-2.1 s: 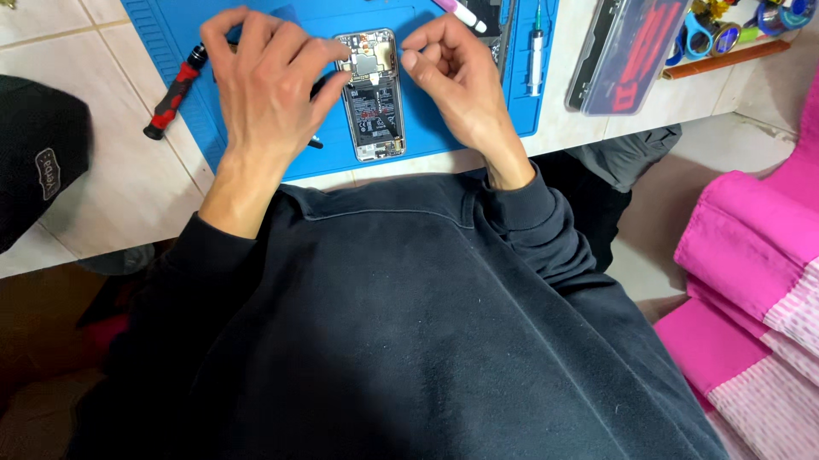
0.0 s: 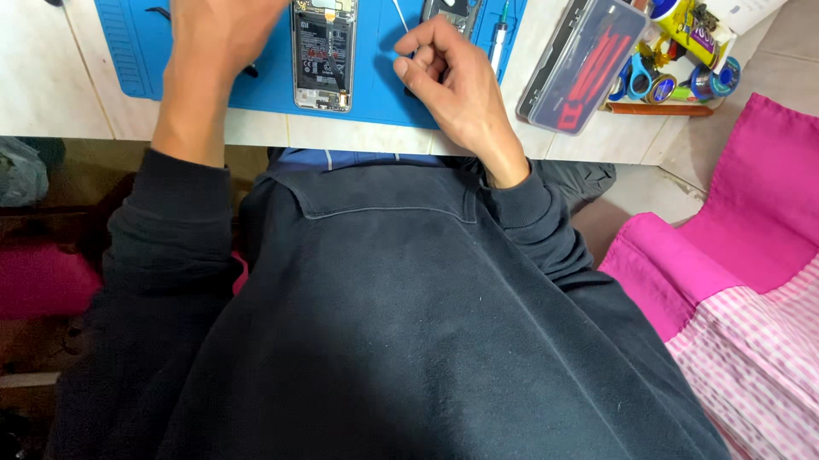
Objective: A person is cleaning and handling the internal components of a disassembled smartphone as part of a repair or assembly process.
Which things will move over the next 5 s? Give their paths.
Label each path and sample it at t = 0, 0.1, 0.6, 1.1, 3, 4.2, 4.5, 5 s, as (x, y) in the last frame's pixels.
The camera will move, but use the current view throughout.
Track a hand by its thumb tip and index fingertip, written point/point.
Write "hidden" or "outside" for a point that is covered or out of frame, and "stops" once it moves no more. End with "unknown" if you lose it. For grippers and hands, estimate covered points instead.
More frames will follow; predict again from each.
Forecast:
left hand: (295, 5)/outside (279, 44)/(253, 36) (257, 77)/(232, 74) (252, 84)/(228, 86) (277, 24)/outside unknown
right hand: (401, 66)/(401, 49) (400, 68)/(401, 55) (395, 73)/(394, 56) (392, 75)/(391, 59) (392, 84)/(386, 61) (373, 99)/(368, 78) (366, 101)/(362, 78) (364, 97)/(361, 66)

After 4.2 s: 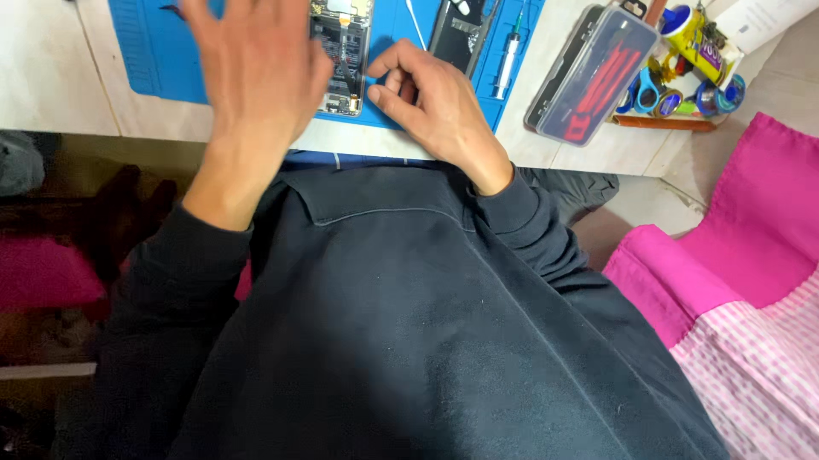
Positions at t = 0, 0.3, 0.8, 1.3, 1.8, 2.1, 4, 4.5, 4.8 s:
white cotton swab: (416, 24) (416, 24) (416, 24) (416, 24) (415, 33) (402, 27) (386, 19) stops
right hand: (376, 97)/(373, 75) (369, 99)/(366, 75) (367, 95)/(365, 62) (377, 72)/(385, 51) (417, 46)/(429, 47) (410, 43)/(416, 46) unknown

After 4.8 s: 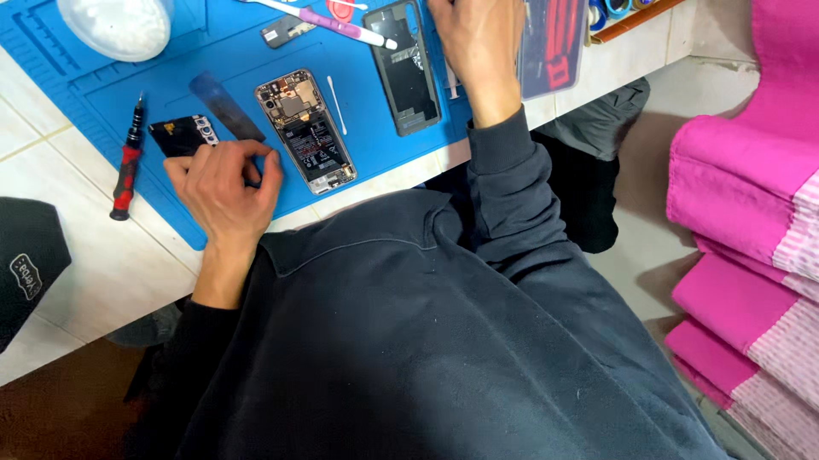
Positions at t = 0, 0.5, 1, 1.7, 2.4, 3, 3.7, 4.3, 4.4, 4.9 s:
tiny black and metal phone component: hidden hidden (298, 158) (296, 235) (292, 220) (289, 210) (295, 216) (252, 208) (255, 206) (260, 204)
left hand: (267, 145)/(268, 159) (265, 144)/(267, 157) (299, 160)/(280, 156) (296, 224)/(283, 225) (266, 201)/(265, 217) (280, 194)/(277, 200) (308, 206)/(291, 205) (259, 192)/(237, 199) (263, 195)/(240, 200) (267, 191)/(242, 198)

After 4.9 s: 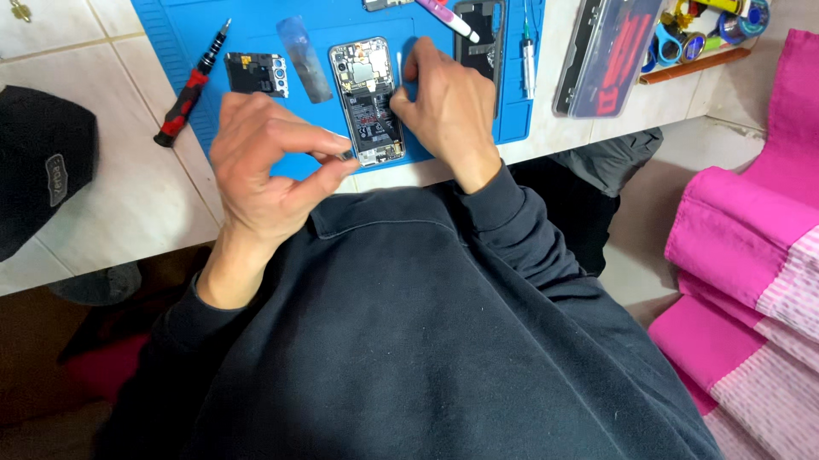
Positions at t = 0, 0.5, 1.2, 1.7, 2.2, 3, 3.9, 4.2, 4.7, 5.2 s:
white cotton swab: (399, 79) (399, 80) (429, 191) (413, 200) (431, 212) (416, 211) (425, 218) (420, 222) (419, 221) (446, 216)
tiny black and metal phone component: (348, 156) (365, 183) (386, 216) (385, 215) (386, 211) (382, 208) (386, 213) stops
left hand: (357, 144)/(335, 145) (375, 177)/(357, 167) (393, 220)/(384, 196) (393, 220)/(385, 198) (388, 211)/(386, 192) (381, 211)/(383, 192) (386, 217)/(388, 199) (387, 216)/(388, 197) (389, 218)/(388, 199) (389, 223)/(385, 206)
right hand: (402, 89)/(417, 80) (407, 85)/(419, 87) (459, 187)/(466, 166) (437, 205)/(455, 180) (415, 209)/(414, 198) (404, 213)/(408, 198) (407, 215)/(417, 203) (405, 218)/(413, 208) (400, 208)/(416, 205) (427, 225)/(444, 209)

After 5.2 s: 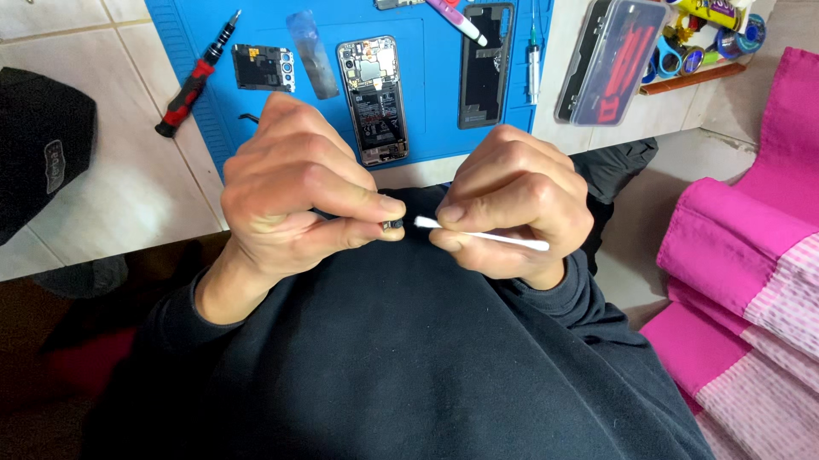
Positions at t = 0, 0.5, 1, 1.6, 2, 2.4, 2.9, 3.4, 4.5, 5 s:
white cotton swab: (482, 235) (479, 233) (461, 237) (463, 240) (479, 179) (450, 221) (457, 214) (466, 189) (501, 180) (450, 214)
tiny black and metal phone component: (393, 224) (394, 230) (392, 228) (391, 233) (383, 230) (402, 231) (401, 211) (400, 191) (397, 217) (391, 223)
left hand: (397, 228)/(392, 210) (396, 236)/(393, 214) (398, 232)/(397, 211) (393, 239)/(394, 217) (391, 235)/(384, 210) (408, 240)/(377, 216) (407, 224)/(386, 204) (404, 180)/(386, 175) (393, 196)/(387, 197) (391, 207)/(385, 201)
right hand: (435, 231)/(452, 216) (433, 235)/(442, 219) (414, 234)/(427, 217) (414, 240)/(429, 227) (465, 186)/(433, 190) (401, 229)/(381, 211) (402, 219)/(390, 202) (405, 197)/(404, 177) (506, 177)/(472, 194) (431, 221)/(444, 209)

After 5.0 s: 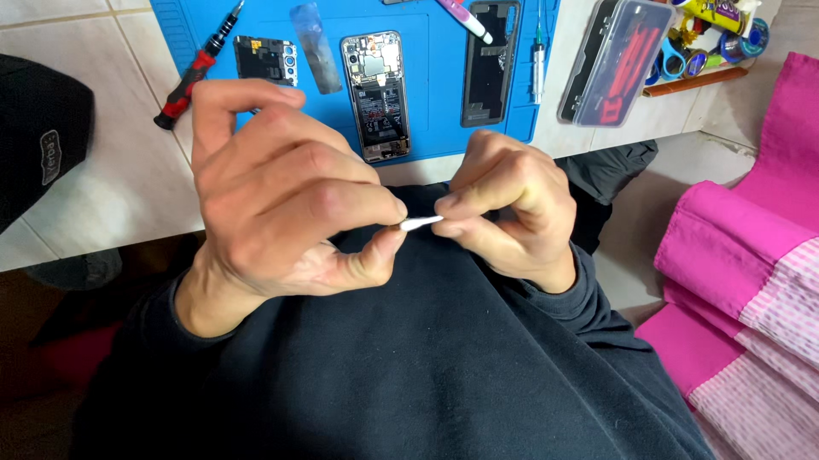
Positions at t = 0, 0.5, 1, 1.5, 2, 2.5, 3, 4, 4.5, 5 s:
white cotton swab: (458, 215) (456, 211) (459, 206) (454, 212) (453, 204) (455, 204) (455, 200) (496, 169) (521, 52) hidden
tiny black and metal phone component: (401, 224) (399, 225) (400, 221) (401, 213) (396, 211) (397, 212) (399, 206) (402, 214) (396, 185) (398, 178)
left hand: (401, 207)/(395, 201) (401, 205)/(394, 199) (403, 203)/(395, 195) (400, 197)/(396, 190) (399, 191)/(393, 189) (399, 189)/(393, 187) (397, 182)/(394, 187) (401, 191)/(394, 193) (392, 166)/(390, 176) (387, 153)/(382, 166)
right hand: (438, 222)/(452, 209) (439, 221)/(443, 205) (447, 214)/(443, 192) (442, 211)/(445, 193) (436, 215)/(439, 195) (441, 206)/(439, 190) (431, 207)/(436, 196) (472, 165)/(474, 168) (516, 48)/(513, 55) (428, 31)/(439, 7)

